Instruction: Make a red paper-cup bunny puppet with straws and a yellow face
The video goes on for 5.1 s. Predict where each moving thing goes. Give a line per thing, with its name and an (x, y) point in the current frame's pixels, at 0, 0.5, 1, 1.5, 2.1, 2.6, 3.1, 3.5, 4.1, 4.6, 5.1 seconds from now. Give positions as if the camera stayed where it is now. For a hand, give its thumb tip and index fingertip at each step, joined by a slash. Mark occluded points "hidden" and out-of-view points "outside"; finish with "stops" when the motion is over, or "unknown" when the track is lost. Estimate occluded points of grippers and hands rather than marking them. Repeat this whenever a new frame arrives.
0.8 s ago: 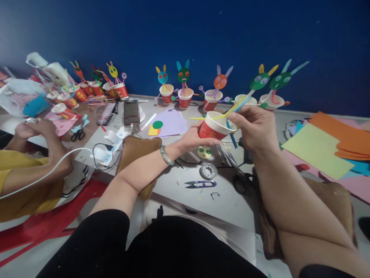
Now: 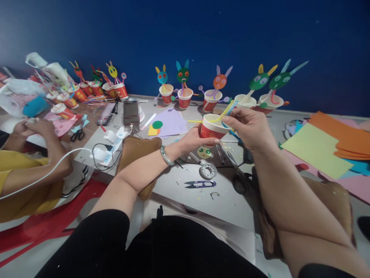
red paper cup with yellow and blue straws: (214, 128) (214, 131) (214, 133) (216, 135) (216, 133) (206, 121) (214, 129) (216, 134) (216, 135) (206, 120) (198, 112)
left hand: (227, 144)/(220, 129) (229, 148)/(219, 135) (225, 150)/(219, 136) (224, 153)/(221, 139) (226, 149)/(222, 135) (218, 131)/(214, 122) (220, 145)/(217, 131) (222, 150)/(221, 135) (221, 151)/(221, 136) (217, 132)/(212, 121) (209, 118)/(206, 115)
right hand: (215, 119)/(224, 119) (214, 119)/(225, 123) (215, 123)/(221, 125) (214, 124)/(219, 123) (217, 120)/(221, 121) (232, 105)/(231, 106) (219, 116)/(225, 111) (214, 124)/(216, 122) (212, 125)/(215, 125) (245, 93)/(233, 106) (240, 98)/(233, 105)

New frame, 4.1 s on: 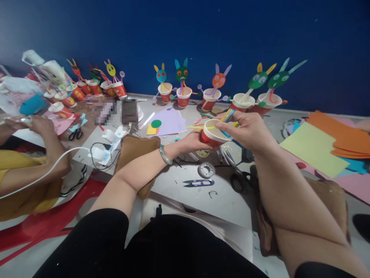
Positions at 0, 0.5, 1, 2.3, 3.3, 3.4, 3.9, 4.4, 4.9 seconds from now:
red paper cup with yellow and blue straws: (214, 134) (204, 119) (196, 111) (195, 109) (203, 115) (203, 115) (207, 121) (219, 114) (217, 116)
left hand: (219, 150)/(220, 135) (215, 131)/(211, 120) (207, 117)/(205, 114) (206, 117)/(202, 113) (216, 125)/(205, 115) (215, 127)/(206, 116) (215, 135)/(209, 114) (210, 119)/(202, 112) (201, 117)/(203, 117)
right hand: (210, 124)/(213, 124) (243, 92)/(231, 105) (239, 97)/(232, 104) (196, 134)/(199, 123) (208, 120)/(197, 119) (209, 119)/(195, 118) (216, 111)/(195, 119) (222, 108)/(211, 110) (220, 109)/(210, 111)

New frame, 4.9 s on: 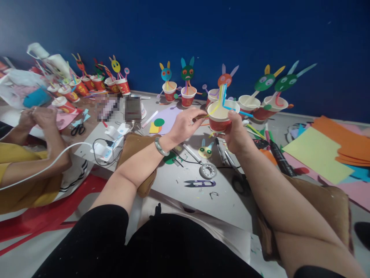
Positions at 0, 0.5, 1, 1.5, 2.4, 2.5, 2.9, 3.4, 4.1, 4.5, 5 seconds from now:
left hand: (206, 117)/(208, 117) (208, 118)/(204, 116) (212, 109)/(199, 119) (207, 109)/(199, 116) (201, 107)/(199, 108) (202, 107)/(199, 109) (204, 108)/(199, 110) (203, 107)/(199, 111) (204, 107)/(202, 113) (203, 110)/(201, 114) (204, 112)/(198, 116)
right hand: (225, 109)/(215, 111) (230, 105)/(209, 114) (228, 105)/(205, 118) (225, 107)/(203, 116) (226, 107)/(207, 114) (225, 107)/(206, 115) (223, 110)/(205, 115) (229, 107)/(204, 113) (223, 110)/(206, 115) (220, 113)/(208, 117) (220, 114)/(210, 116)

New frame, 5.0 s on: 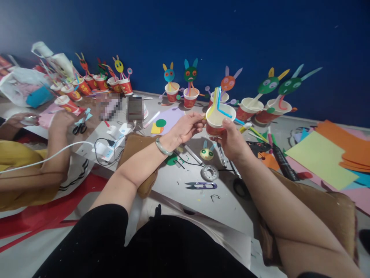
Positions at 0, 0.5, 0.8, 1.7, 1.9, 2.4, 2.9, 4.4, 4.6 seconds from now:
red paper cup with yellow and blue straws: (219, 119) (218, 120) (222, 118) (223, 118) (218, 121) (210, 118) (209, 120) (205, 130) (202, 140)
left hand: (206, 114)/(200, 117) (204, 114)/(199, 114) (204, 109)/(202, 112) (220, 128)/(212, 112) (223, 134)/(216, 113) (218, 125)/(212, 101) (216, 125)/(210, 99) (199, 100)/(207, 113) (209, 119)/(207, 126)
right hand: (223, 117)/(212, 118) (220, 117)/(211, 117) (226, 115)/(214, 116) (229, 112)/(212, 116) (226, 116)/(209, 120) (223, 116)/(211, 120) (223, 116)/(222, 122) (211, 123)/(217, 126) (207, 130)/(211, 131)

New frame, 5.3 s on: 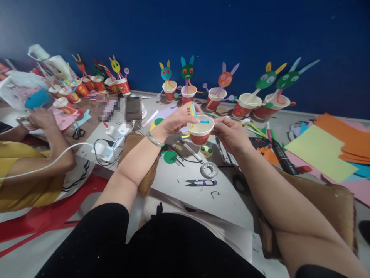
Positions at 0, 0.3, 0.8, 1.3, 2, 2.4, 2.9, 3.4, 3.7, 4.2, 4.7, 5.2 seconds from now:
red paper cup with yellow and blue straws: (200, 130) (199, 131) (199, 131) (202, 134) (202, 135) (204, 137) stops
left hand: (204, 121)/(198, 114) (206, 125)/(201, 120) (207, 126)/(205, 126) (209, 128)/(207, 130) (207, 125)/(204, 127) (211, 128)/(207, 129) (213, 130)/(209, 130) (215, 131)/(207, 129) (216, 132)/(208, 130) (212, 129)/(207, 129) stops

